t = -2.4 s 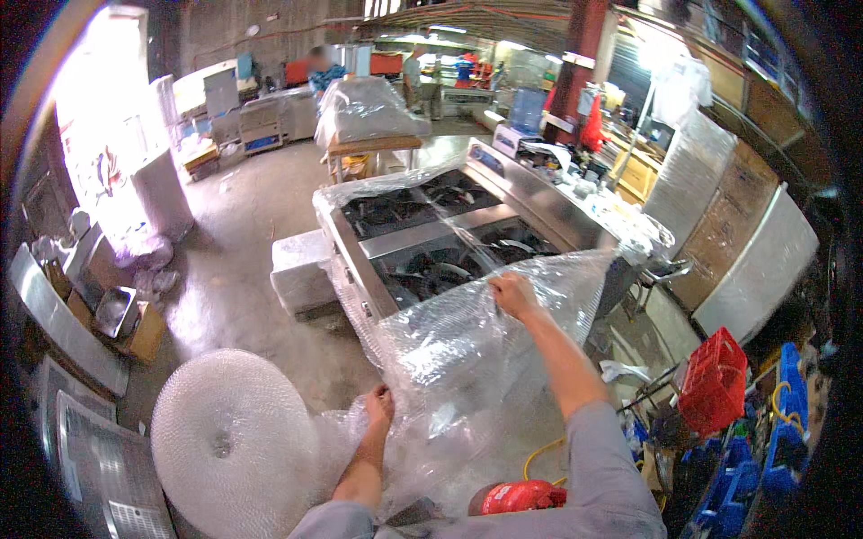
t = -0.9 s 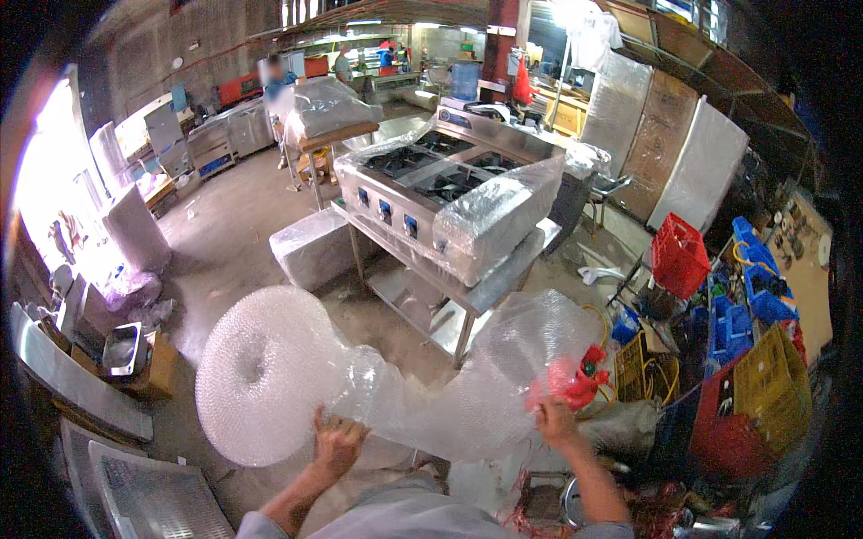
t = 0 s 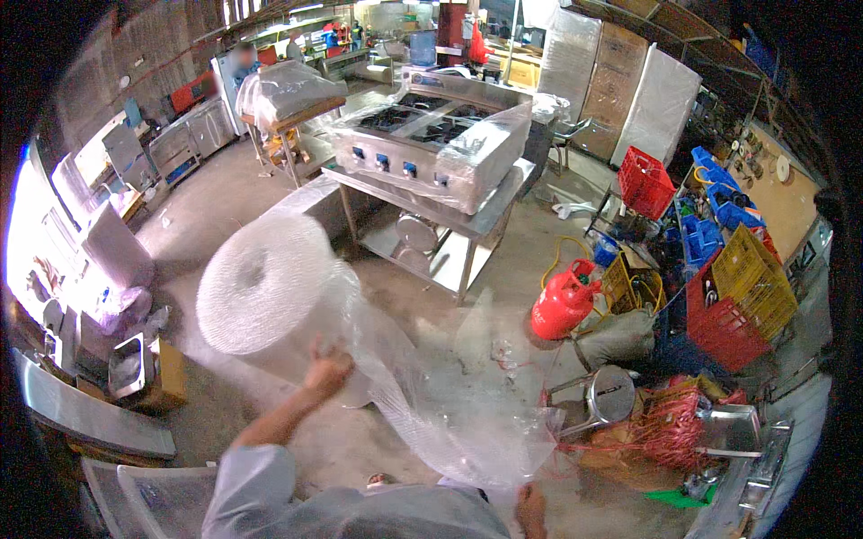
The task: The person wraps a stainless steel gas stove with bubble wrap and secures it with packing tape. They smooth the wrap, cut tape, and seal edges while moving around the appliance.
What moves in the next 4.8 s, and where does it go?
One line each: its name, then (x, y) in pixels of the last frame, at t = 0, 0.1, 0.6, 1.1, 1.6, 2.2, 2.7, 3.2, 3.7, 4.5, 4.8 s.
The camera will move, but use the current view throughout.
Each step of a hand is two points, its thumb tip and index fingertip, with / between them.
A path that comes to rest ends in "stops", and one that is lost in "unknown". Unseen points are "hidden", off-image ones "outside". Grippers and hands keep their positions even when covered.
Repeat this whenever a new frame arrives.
large bubble wrap roll: (272, 296) (290, 296) (308, 298) (296, 330) (305, 310) (347, 294) (329, 345) (335, 331) stops
length of bubble wrap: (445, 411) (445, 438) (457, 473) (406, 526) outside outside outside hidden outside outside outside
left hand: (346, 370)/(343, 362) (366, 417)/(367, 409) outside outside outside unknown
right hand: (520, 489)/(523, 490) (545, 476)/(545, 479) (542, 373)/(546, 374) (340, 340)/(343, 322) (288, 307)/(297, 287) (400, 245)/(404, 229) (382, 380)/(366, 368) unknown

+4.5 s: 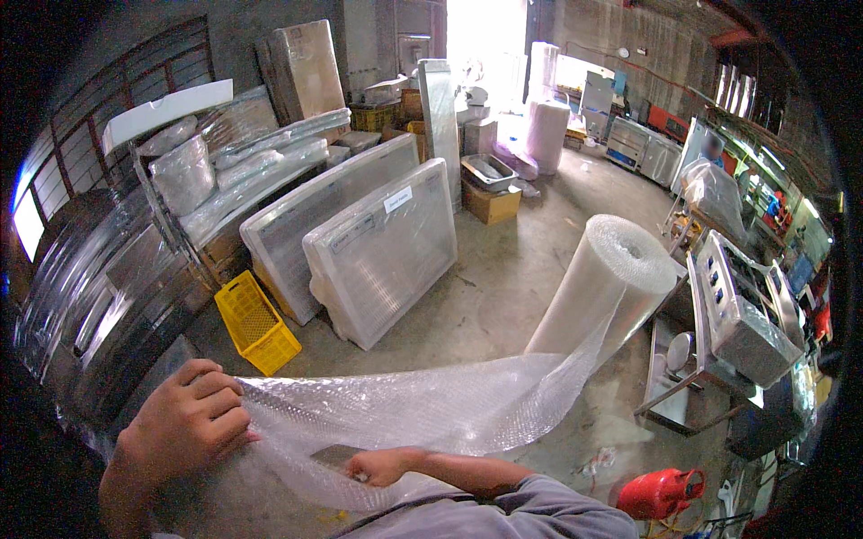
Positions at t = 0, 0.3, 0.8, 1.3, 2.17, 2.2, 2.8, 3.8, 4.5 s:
length of bubble wrap: (398, 418) (405, 437) (427, 450) (396, 491) (358, 485) (356, 484) (366, 468) (401, 484) (388, 462)
left hand: (249, 437)/(238, 424) (240, 452)/(222, 440) (237, 475)/(220, 469) (229, 517)/(215, 512) (188, 491)/(180, 486) (186, 491)/(178, 487) (180, 478)/(175, 475) (150, 501)/(146, 496) (143, 497)/(140, 493)
right hand: (351, 495)/(335, 482) (420, 470)/(433, 460) (495, 501)/(501, 488) (486, 526)/(510, 502) outside/(532, 537) outside/(540, 531) (580, 491)/(587, 481) (555, 475)/(555, 470) (559, 405)/(558, 400)

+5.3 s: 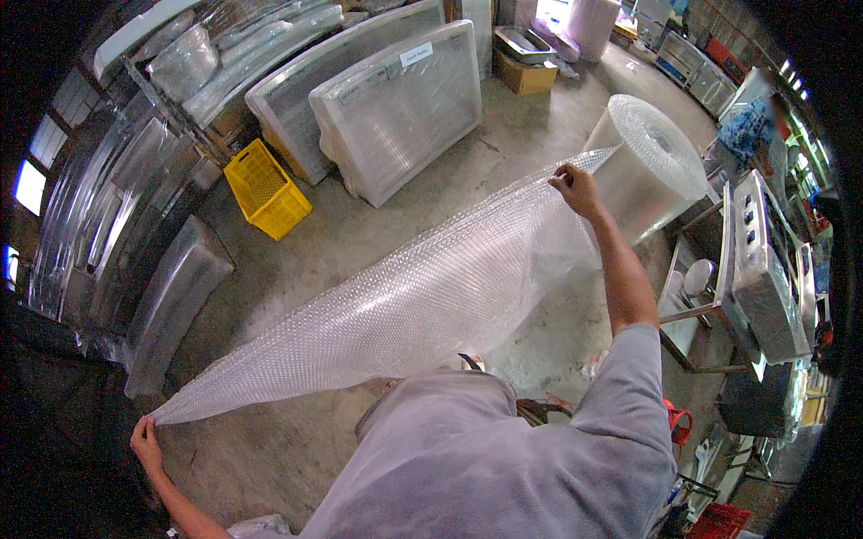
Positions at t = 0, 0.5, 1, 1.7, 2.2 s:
length of bubble wrap: (411, 303) (410, 299) (432, 302) (463, 259) (480, 218)
left hand: (149, 421)/(145, 416) (162, 428)/(157, 425) (282, 304)/(254, 296) (499, 202)/(493, 202) (474, 200)/(471, 199)
right hand: (550, 181)/(556, 176) (539, 168)/(539, 166) (519, 193)/(521, 192) (508, 200)/(507, 194) (531, 223)/(533, 219)

